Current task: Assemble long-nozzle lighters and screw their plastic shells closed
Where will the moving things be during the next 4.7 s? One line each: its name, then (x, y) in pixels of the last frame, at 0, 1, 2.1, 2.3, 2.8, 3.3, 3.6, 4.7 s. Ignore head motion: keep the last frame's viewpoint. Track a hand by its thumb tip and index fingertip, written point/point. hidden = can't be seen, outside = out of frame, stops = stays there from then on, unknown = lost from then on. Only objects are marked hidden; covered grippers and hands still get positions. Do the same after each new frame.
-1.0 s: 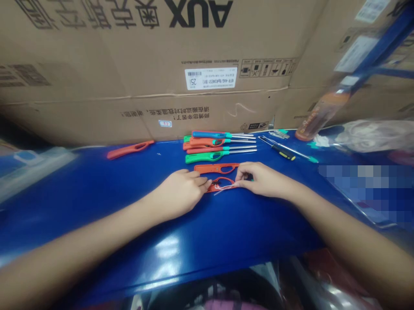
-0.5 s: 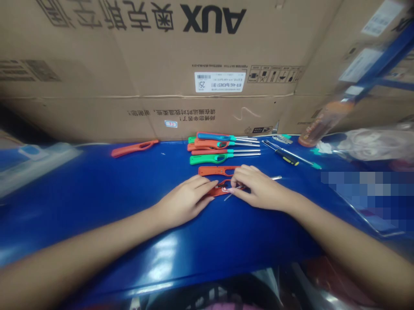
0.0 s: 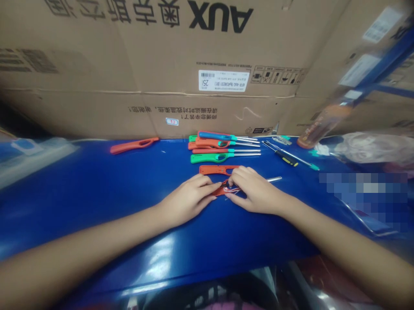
left hand: (216, 197)/(224, 187) (212, 194)/(223, 182) (218, 187)/(232, 179) (235, 187)/(237, 183) (237, 185)/(237, 186) (237, 187)/(236, 184) (238, 187)/(236, 186) (231, 196)/(233, 190)
right hand: (228, 194)/(232, 190) (242, 185)/(240, 184) (239, 185)/(238, 187) (241, 186)/(238, 184) (242, 184)/(239, 186) (242, 183)/(236, 185) (241, 184)/(239, 187) (239, 190)/(244, 190)

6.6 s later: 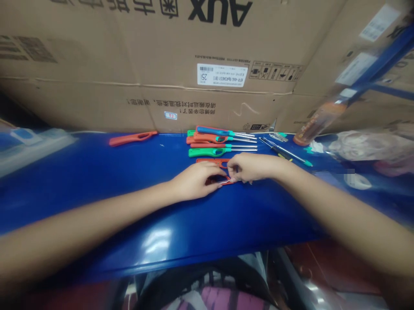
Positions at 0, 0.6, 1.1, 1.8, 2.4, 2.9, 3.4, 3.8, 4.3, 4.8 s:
left hand: (221, 185)/(228, 179) (216, 185)/(219, 186) (214, 185)/(218, 187) (214, 188)/(216, 189) (215, 189)/(218, 191) (216, 187)/(218, 188) stops
right hand: (234, 180)/(234, 180) (237, 183)/(228, 183) (237, 185)/(231, 188) (224, 184)/(225, 185) (227, 183)/(224, 185) (230, 181)/(225, 185) (229, 182)/(224, 185) (228, 182)/(222, 184) (226, 181)/(225, 184) (228, 180)/(226, 184)

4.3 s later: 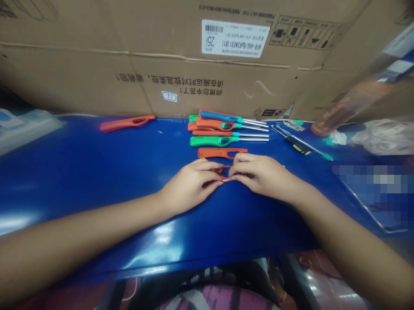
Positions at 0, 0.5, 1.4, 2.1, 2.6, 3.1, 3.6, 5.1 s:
open orange lighter body with metal nozzle: (224, 175) (225, 174) (227, 172) (228, 170) stops
left hand: (222, 182)/(225, 183) (224, 183)/(225, 184) (218, 181)/(223, 178) (215, 176)/(224, 175) (213, 175)/(222, 173) (212, 173)/(220, 168) (213, 172)/(220, 170) (211, 171)/(222, 165)
right hand: (233, 176)/(230, 179) (235, 174)/(233, 179) (240, 173)/(238, 174) (240, 177)/(247, 177) (257, 152)/(257, 154) (291, 128)/(289, 123) (293, 120)/(294, 116) (264, 144)/(258, 143)

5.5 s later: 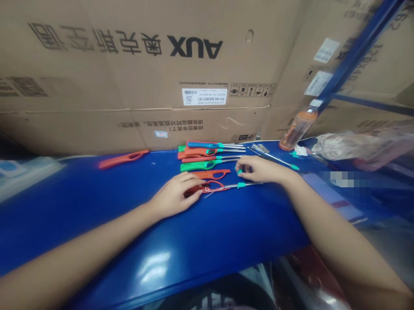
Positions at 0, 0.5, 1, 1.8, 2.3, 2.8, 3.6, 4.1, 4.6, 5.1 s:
open orange lighter body with metal nozzle: (213, 187) (213, 186) (214, 186) (212, 187) (208, 191) stops
small green plastic trigger: (240, 172) (238, 171) (236, 173) (224, 179) (213, 188) stops
right hand: (239, 175)/(238, 174) (238, 168)/(238, 169) (239, 170)/(235, 168) (229, 180)/(231, 181) (222, 188)/(222, 191) (223, 189)/(222, 193) (225, 189)/(219, 192) (225, 190)/(220, 194) (222, 191)/(220, 195) (219, 190)/(221, 193)

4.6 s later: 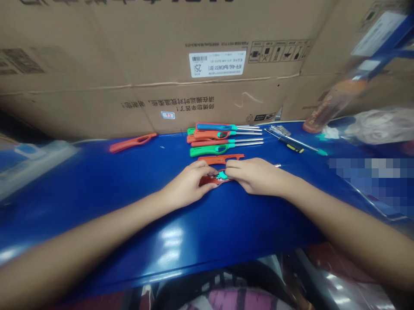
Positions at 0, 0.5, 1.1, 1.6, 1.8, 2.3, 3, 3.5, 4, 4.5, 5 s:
open orange lighter body with metal nozzle: (218, 179) (218, 179) (222, 178) (227, 177) (228, 177) (227, 177) (224, 178) (222, 177) stops
right hand: (235, 177)/(232, 181) (232, 176)/(233, 179) (233, 184)/(233, 185) (248, 178)/(243, 176) (244, 176)/(242, 180) (245, 175)/(248, 183) (240, 178)/(241, 181) (236, 177)/(239, 179) (235, 181)/(230, 182) (236, 181)/(232, 182) (232, 180)/(236, 184)

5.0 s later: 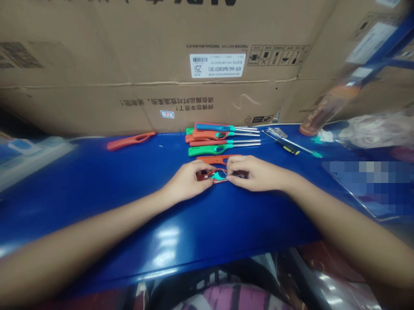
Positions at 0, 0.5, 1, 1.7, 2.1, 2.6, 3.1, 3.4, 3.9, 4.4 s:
open orange lighter body with metal nozzle: (219, 176) (218, 176) (219, 176) (217, 178) (220, 176) (220, 176) (236, 173) stops
small green plastic trigger: (217, 177) (217, 176) (219, 176) (217, 177) (218, 176) (218, 175) (236, 173) stops
small clear lighter insert with metal tip: (277, 133) (277, 133) (277, 133) (277, 133) (277, 133) (277, 133) (277, 133) (277, 133) (277, 133) (276, 119)
left hand: (211, 180)/(218, 172) (212, 180)/(217, 173) (215, 175)/(217, 173) (212, 176)/(219, 175) (211, 176)/(217, 172) (212, 174)/(219, 171) (216, 180)/(228, 172) (215, 179)/(227, 173) (214, 176)/(223, 168) (213, 171)/(222, 165)
right hand: (230, 180)/(233, 184) (232, 178)/(230, 178) (232, 178)/(228, 180) (224, 178)/(227, 177) (229, 168)/(227, 171) (233, 174)/(236, 175) (252, 174)/(255, 172) (254, 148)/(254, 155) (276, 130)/(278, 127) (270, 120)/(271, 120)

